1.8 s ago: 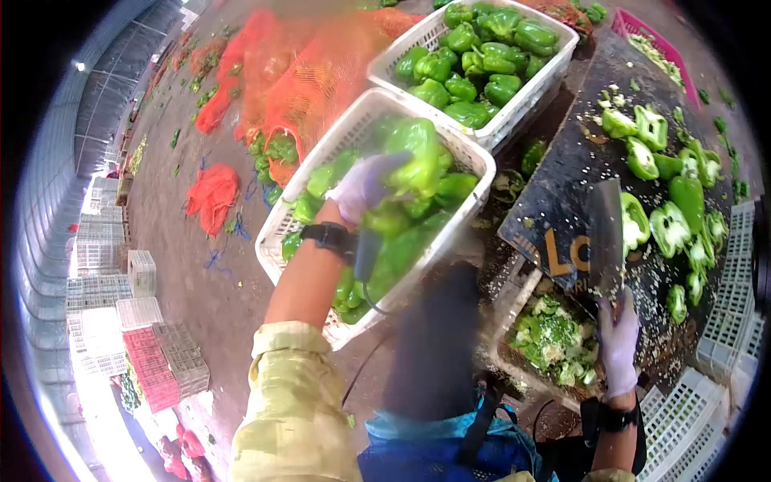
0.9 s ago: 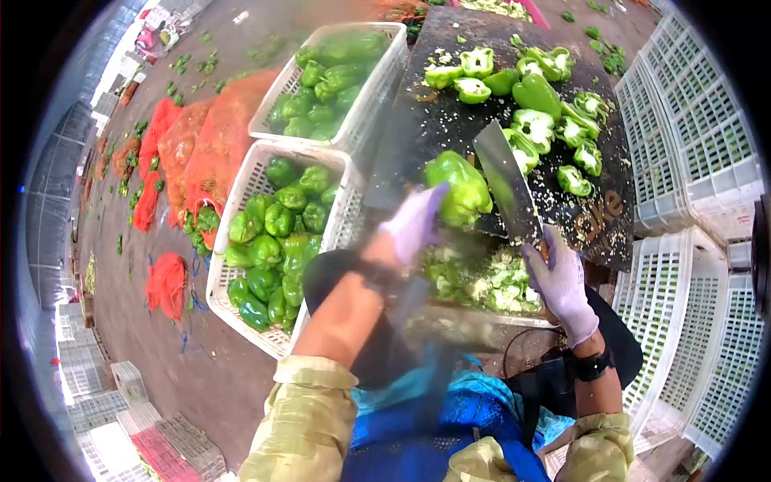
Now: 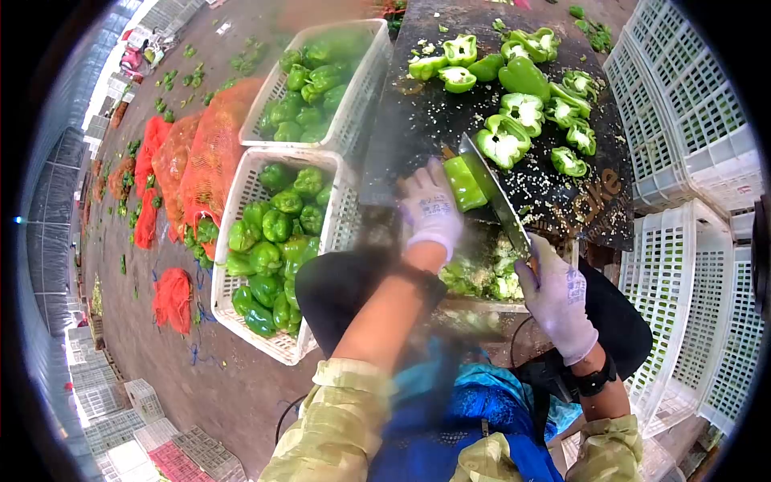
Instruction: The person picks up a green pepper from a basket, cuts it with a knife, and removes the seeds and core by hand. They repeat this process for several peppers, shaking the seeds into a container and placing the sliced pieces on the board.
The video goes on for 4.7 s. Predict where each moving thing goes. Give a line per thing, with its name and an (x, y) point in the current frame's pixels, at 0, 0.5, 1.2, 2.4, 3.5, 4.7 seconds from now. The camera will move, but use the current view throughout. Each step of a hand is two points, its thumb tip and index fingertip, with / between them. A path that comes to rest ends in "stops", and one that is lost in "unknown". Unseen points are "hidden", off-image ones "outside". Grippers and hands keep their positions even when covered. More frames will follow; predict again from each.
steel cleaver: (496, 195) (475, 174) (503, 182) (469, 165) (454, 135) (455, 149)
light green bell pepper: (464, 183) (470, 183) (423, 174) (464, 168) (473, 151) (505, 131)
left hand: (447, 213)/(427, 160) (445, 209)/(433, 169) (423, 213)/(407, 151) (458, 181)/(451, 172) (427, 149)/(420, 141) (265, 269)/(256, 254)
right hand: (524, 266)/(529, 237) (493, 221)/(504, 212) (538, 239)/(542, 219) (511, 221)/(516, 209) (493, 182)/(498, 166) (477, 194)/(490, 175)

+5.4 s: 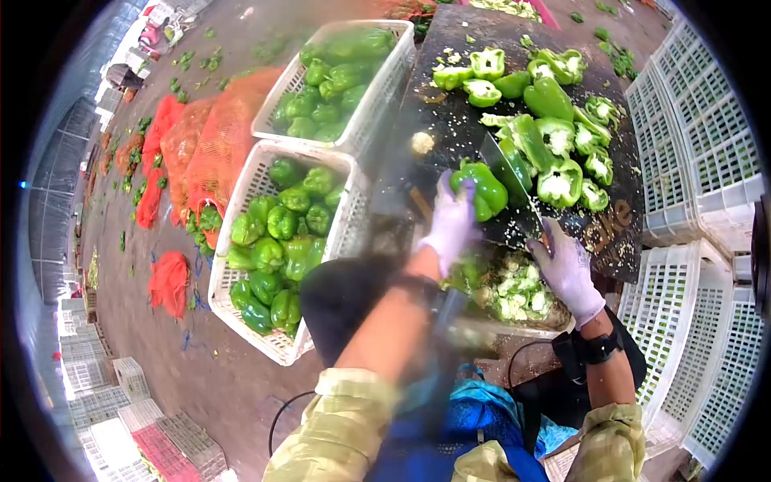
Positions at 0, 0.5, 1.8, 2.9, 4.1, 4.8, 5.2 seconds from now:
steel cleaver: (512, 184) (505, 204) (479, 175) (464, 186) (521, 173) (548, 182) (530, 205)
green bell pepper: (481, 190) (479, 193) (441, 127) (443, 107) stops
light green bell pepper with stem: hidden hidden hidden hidden (495, 194) (497, 197) (475, 191)
left hand: (471, 177)/(453, 173) (463, 182)/(451, 174) (417, 163)/(414, 151) (295, 302)/(284, 294) (464, 206)/(450, 158) (497, 217)/(482, 202) (467, 196)/(450, 181)
right hand: (534, 243)/(544, 224) (533, 274)/(542, 256) (503, 227)/(512, 214) (487, 235)/(496, 217) (536, 228)/(547, 213) (556, 241)/(560, 232) (545, 272)/(551, 257)

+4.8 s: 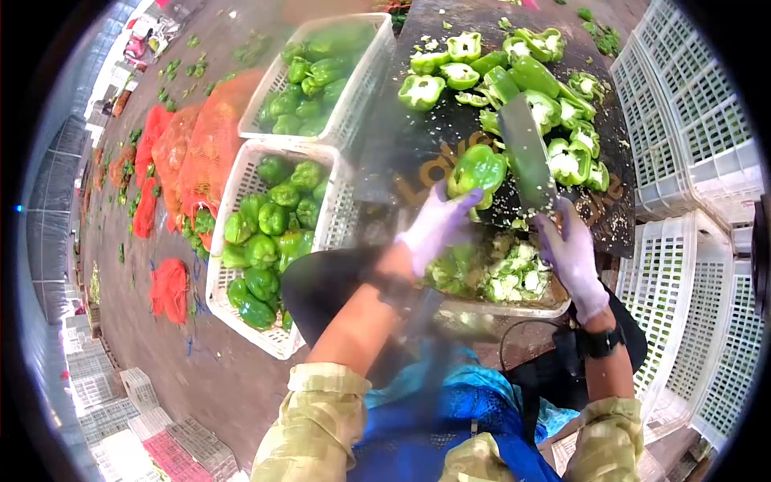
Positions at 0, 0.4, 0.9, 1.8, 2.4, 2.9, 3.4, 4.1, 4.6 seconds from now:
steel cleaver: (528, 155) (509, 180) (479, 191) (416, 159) (450, 163) (462, 127) (448, 182) (435, 181) (478, 151)
light green bell pepper with stem: (477, 175) (455, 170) (440, 171) (430, 154) (430, 161) (448, 167) (457, 164) (450, 163) (491, 133)
left hand: (477, 194)/(463, 182) (445, 176)/(430, 163) (443, 190)/(436, 177) (430, 196)/(414, 181) (419, 181)/(409, 176) (427, 186)/(409, 167) (417, 199)/(406, 183) (421, 244)/(421, 242) (269, 315)/(269, 304)
right hand: (540, 215)/(544, 206) (530, 246)/(536, 231) (497, 260)/(503, 247) (456, 212)/(462, 194) (492, 227)/(493, 196) (487, 209)/(500, 188) (464, 238)/(474, 229) (475, 229)/(480, 209) (504, 196)/(513, 177)

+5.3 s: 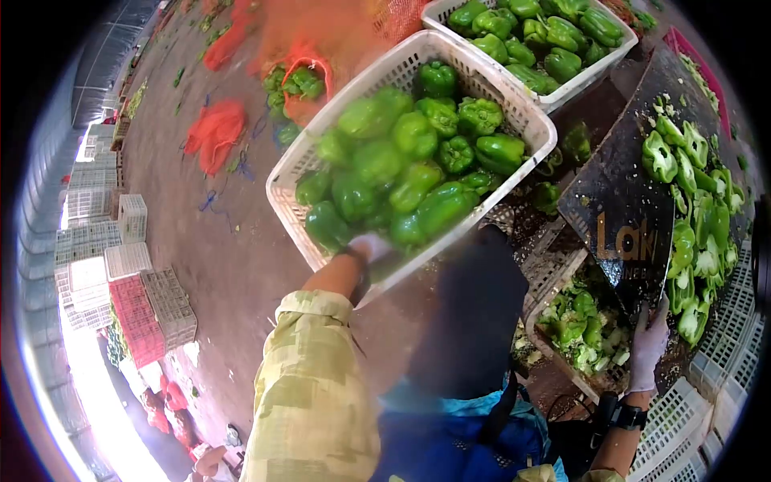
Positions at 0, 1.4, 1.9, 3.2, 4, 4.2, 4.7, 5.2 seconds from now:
steel cleaver: (654, 249) (681, 331) (656, 336) (629, 239) (666, 246) (690, 285) (667, 321) (654, 251)
green bell pepper: hidden (649, 280) (641, 286) (664, 232) stops
long green bell pepper: hidden hidden hidden hidden (598, 216) (658, 270) (642, 264) (642, 263)
left hand: (404, 251)/(393, 250) (640, 314)/(650, 255) (627, 312)/(648, 258) (445, 221)/(448, 178) (602, 201)/(583, 151) (666, 257)/(654, 248) (641, 229)/(622, 208) (637, 234)/(619, 213)
right hand: (648, 306)/(663, 291) (651, 394)/(668, 374) (629, 401)/(647, 385) (628, 305)/(639, 286) (655, 306)/(669, 292) (669, 341)/(674, 330) (642, 381)/(657, 365) (634, 315)/(639, 308)

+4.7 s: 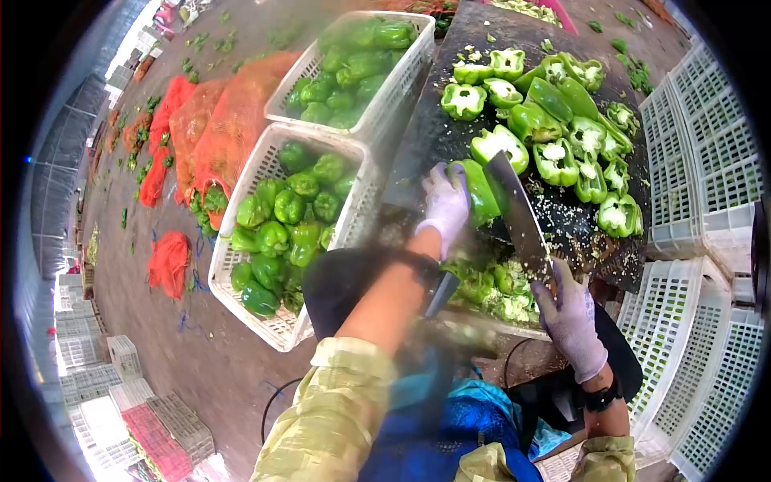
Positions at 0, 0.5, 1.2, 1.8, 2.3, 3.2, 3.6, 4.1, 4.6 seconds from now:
steel cleaver: (519, 217) (477, 174) (514, 121) (477, 170) (472, 170) (455, 176) (493, 162) (495, 160) (484, 156)
long green bell pepper: (477, 193) (477, 193) (496, 138) stops
green bell pepper: hidden hidden hidden hidden hidden hidden hidden (285, 268) (272, 216)
left hand: (457, 168)/(443, 165) (456, 174)/(441, 170) (305, 166)/(310, 157) (317, 234)/(302, 238) (279, 241)/(297, 234) (251, 250)/(249, 244) (277, 262)/(266, 250) (297, 280)/(269, 247) (286, 234)/(263, 197)
right hand: (537, 286)/(547, 261) (492, 237)/(501, 229) (535, 174)/(550, 159) (502, 216)/(513, 196) (495, 219)/(504, 200) (494, 225)/(505, 199) (522, 207)/(533, 188) (523, 207)/(534, 190) (509, 209)/(520, 191)

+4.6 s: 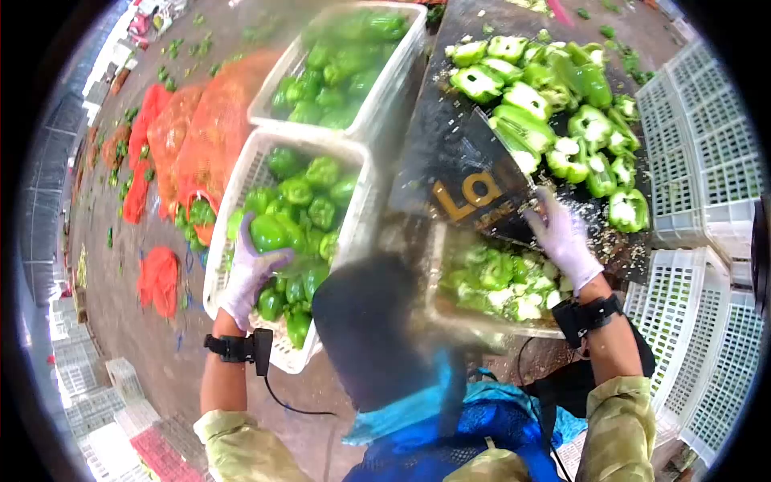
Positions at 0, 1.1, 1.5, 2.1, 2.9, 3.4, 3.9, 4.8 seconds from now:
steel cleaver: (499, 157) (545, 205) (513, 187) (527, 166) (499, 173) (490, 171) (535, 195) (485, 185)
green bell pepper: (270, 234) (506, 205) (496, 200) (527, 174) (546, 186) stops
green bell pepper: hidden (294, 252) (294, 252) (294, 252) (279, 252) (283, 238) (487, 189) (485, 194)
left hand: (289, 254)/(257, 212) (514, 241)/(483, 174) (508, 233)/(469, 171) (530, 206)/(488, 147) (300, 262)/(266, 237) (298, 245)/(265, 228) (495, 216)/(447, 155) (493, 219)/(445, 153)
right hand: (528, 212)/(537, 193) (568, 281)/(581, 263) (536, 252)/(548, 240) (547, 227)/(555, 206) (527, 224)/(536, 202) (518, 225)/(527, 206) (552, 258)/(562, 245) (518, 244)/(524, 226)

